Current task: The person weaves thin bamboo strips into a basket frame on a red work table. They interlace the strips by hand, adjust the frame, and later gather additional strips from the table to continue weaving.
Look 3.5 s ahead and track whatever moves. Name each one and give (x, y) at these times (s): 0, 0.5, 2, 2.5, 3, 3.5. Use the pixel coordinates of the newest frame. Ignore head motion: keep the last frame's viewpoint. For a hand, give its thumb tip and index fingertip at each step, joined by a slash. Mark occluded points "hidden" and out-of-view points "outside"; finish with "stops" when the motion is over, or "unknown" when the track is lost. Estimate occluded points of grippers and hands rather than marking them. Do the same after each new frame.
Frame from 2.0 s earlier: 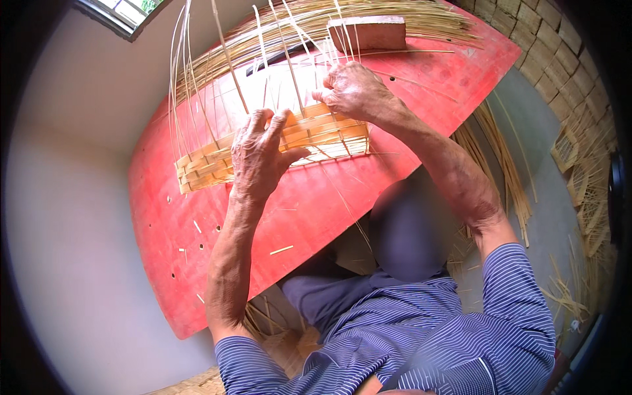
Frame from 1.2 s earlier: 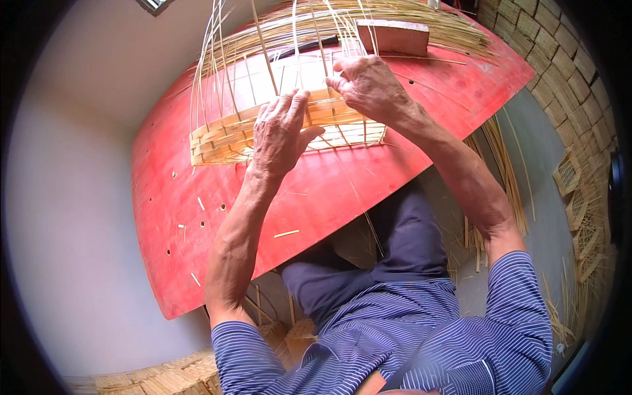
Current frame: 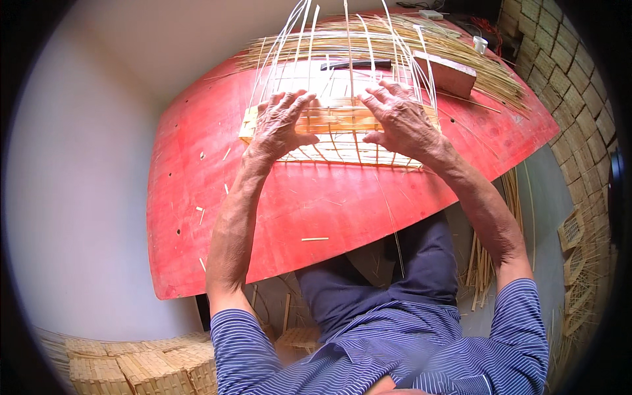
woven bamboo basket frame: (341, 128) (346, 132) (405, 175) (440, 176) (488, 191) (552, 208)
left hand: (312, 140)/(312, 97) (319, 142)/(315, 103) (350, 245)/(348, 238) (414, 256)/(408, 254) (452, 268)/(471, 257) (474, 177)/(475, 167)
right hand: (370, 136)/(362, 93) (379, 131)/(372, 102) (451, 190)/(449, 194) (456, 223)/(446, 213) (507, 236)/(496, 230) (566, 253)/(556, 243)

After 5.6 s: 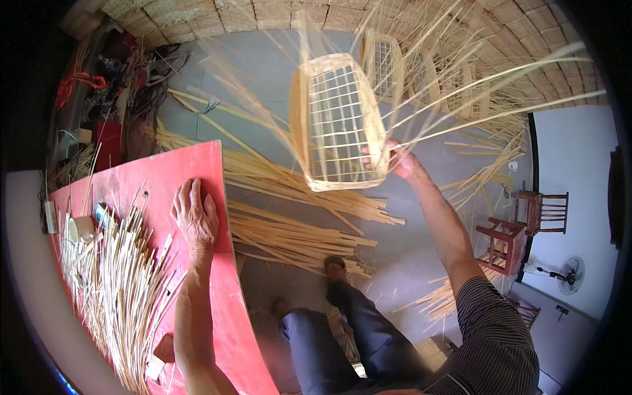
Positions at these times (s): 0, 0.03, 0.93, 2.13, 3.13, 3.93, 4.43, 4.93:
woven bamboo basket frame: (338, 121) (333, 119) (332, 70) (332, 70) (332, 70) hidden hidden hidden
single thin bamboo strip: hidden hidden hidden (298, 225) outside outside stops
left hand: (207, 198)/(196, 180) (207, 198)/(196, 180) (198, 217)/(184, 202) (257, 249)/(239, 225) outside outside outside outside
right hand: (386, 141)/(370, 139) (380, 138)/(365, 136) (363, 85)/(365, 92) (360, 230)/(360, 226) (307, 381)/(307, 376) (134, 382)/(132, 383) (141, 342)/(133, 339) (131, 338)/(131, 337)

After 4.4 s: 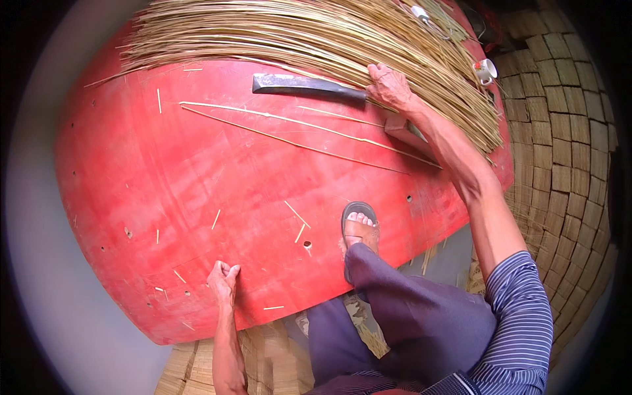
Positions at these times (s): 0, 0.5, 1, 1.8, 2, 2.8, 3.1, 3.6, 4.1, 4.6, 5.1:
bundle of bamboo strips: hidden (354, 62) (372, 26) (314, 129) (316, 151) (282, 166) (277, 166) (277, 165) (270, 165) (269, 163) (321, 170)
left hand: (236, 267)/(228, 273) (234, 262)/(227, 274) (231, 258)/(226, 274) (319, 170)/(321, 168) (337, 150)/(341, 141) (298, 169)/(299, 162) (306, 174)/(303, 164) (315, 176)/(311, 165) (318, 167)/(317, 166) (307, 166)/(308, 165) (294, 174)/(286, 161)
right hand: (371, 86)/(375, 74) (377, 72)/(378, 72) (396, 34)/(396, 30) (367, 163)/(368, 155) (364, 171)/(364, 166) (333, 157)/(335, 150) (277, 153)/(282, 151) (268, 156)/(278, 163) (267, 150)/(278, 160) (276, 147)/(282, 154) (269, 161)/(269, 162)

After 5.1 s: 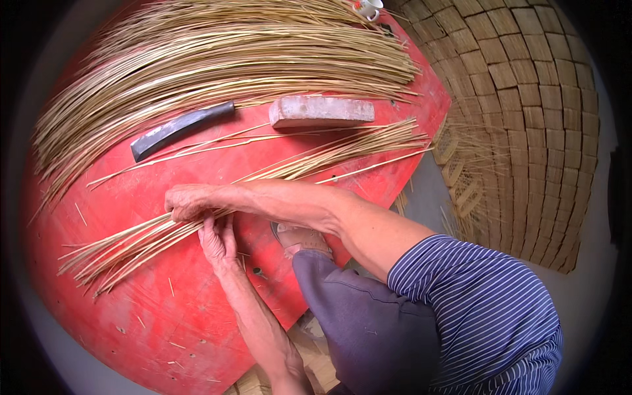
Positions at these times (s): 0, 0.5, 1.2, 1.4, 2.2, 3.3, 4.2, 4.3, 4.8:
bundle of bamboo strips: (232, 196) (242, 193) (178, 218) (172, 222) (178, 213) (219, 200) (215, 206) (203, 208) (193, 211)
left hand: (209, 215)/(199, 204) (206, 214)/(198, 206) (216, 212)/(222, 213) (215, 197)/(201, 185) (215, 185)/(219, 177) (233, 219)/(228, 218) (235, 221)/(231, 220) (236, 217)/(233, 213) (236, 217)/(237, 216)
right hand: (181, 216)/(183, 215) (180, 227)/(179, 226) (164, 184)/(171, 185) (168, 200)/(174, 200) (165, 190)/(170, 195) (236, 187)/(239, 183) (236, 166)/(239, 163) (237, 161)/(240, 160) (242, 187)/(244, 186)

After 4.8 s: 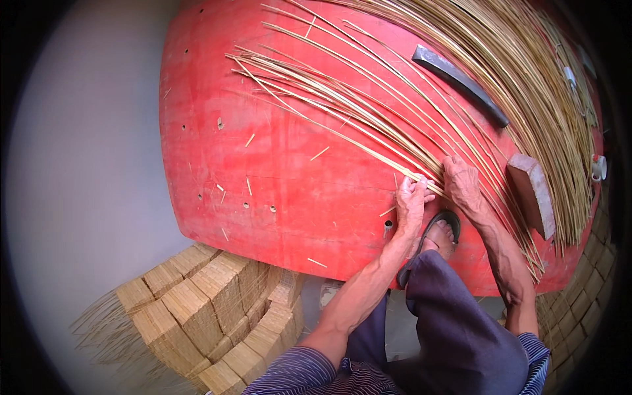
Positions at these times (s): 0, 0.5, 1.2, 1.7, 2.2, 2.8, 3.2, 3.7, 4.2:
bundle of bamboo strips: (400, 136) (409, 145) (414, 146) (413, 147) (415, 142) (413, 144) (413, 144) (412, 145) (423, 125)
small bunch of bamboo strips: (400, 169) (399, 172) (397, 182) (399, 170) (396, 172) (397, 171) (395, 169) (395, 173) (404, 162)
left hand: (423, 178)/(422, 179) (419, 181)/(417, 175) (415, 185)/(414, 181) (417, 168)/(414, 166) (416, 168)/(413, 167) (414, 171)/(412, 169) (417, 168)/(415, 162) (415, 174)/(409, 169) (427, 162)/(424, 152)
right hand: (449, 169)/(450, 170) (455, 164)/(456, 163) (442, 167)/(444, 165) (436, 168)/(441, 163) (451, 163)/(450, 159) (431, 175)/(440, 170) (441, 174)/(445, 171) (433, 175)/(438, 171) (454, 173)/(450, 169)

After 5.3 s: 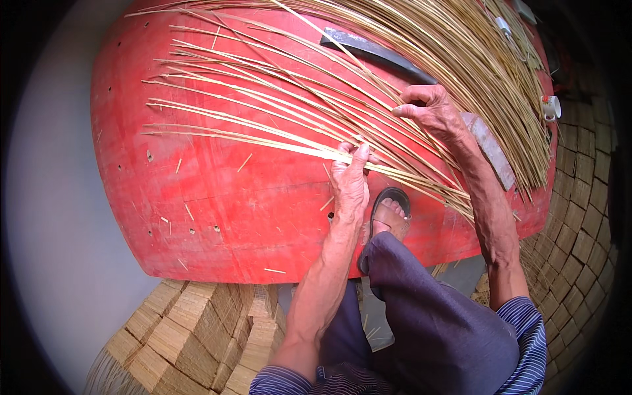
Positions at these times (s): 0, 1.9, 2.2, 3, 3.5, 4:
bundle of bamboo strips: (355, 111) (345, 110) (345, 111) (345, 111) (359, 120) (375, 95)
small bunch of bamboo strips: (336, 155) (341, 155) (343, 152) (334, 180) (328, 186) (311, 205)
left hand: (365, 147)/(360, 142) (370, 157)/(366, 149) (380, 159)/(379, 142) (366, 175)/(361, 165) (342, 179)/(350, 173) (318, 201)/(327, 191)
right hand: (392, 114)/(400, 110) (369, 147)/(381, 145) (360, 146)/(365, 143) (371, 153)/(375, 154) (394, 179)/(393, 176) (425, 158)/(430, 146)

